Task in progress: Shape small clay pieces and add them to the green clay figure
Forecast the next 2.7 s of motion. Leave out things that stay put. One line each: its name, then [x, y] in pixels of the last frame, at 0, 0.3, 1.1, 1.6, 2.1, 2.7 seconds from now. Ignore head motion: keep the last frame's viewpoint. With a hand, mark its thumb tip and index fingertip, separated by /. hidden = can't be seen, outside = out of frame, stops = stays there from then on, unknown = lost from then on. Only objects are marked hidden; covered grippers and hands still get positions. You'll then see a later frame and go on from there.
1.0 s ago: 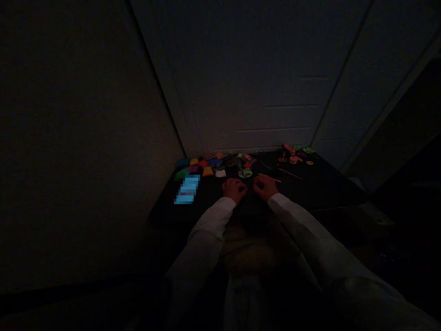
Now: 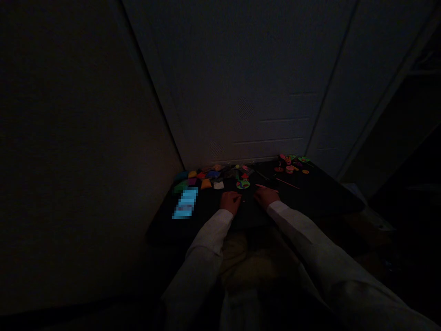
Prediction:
left hand: [242, 197]/[240, 193] [242, 198]/[240, 192] [216, 229]/[222, 213] stops

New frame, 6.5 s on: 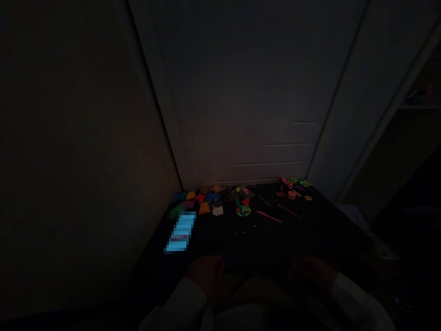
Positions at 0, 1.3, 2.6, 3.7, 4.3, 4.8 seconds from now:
left hand: [227, 261]/[225, 262] [237, 230]/[235, 225] [236, 231]/[234, 226] unknown
right hand: [286, 257]/[285, 259] [253, 222]/[254, 218] [255, 222]/[255, 218] [256, 220]/[257, 217] [255, 221]/[256, 218] [254, 225]/[254, 221]

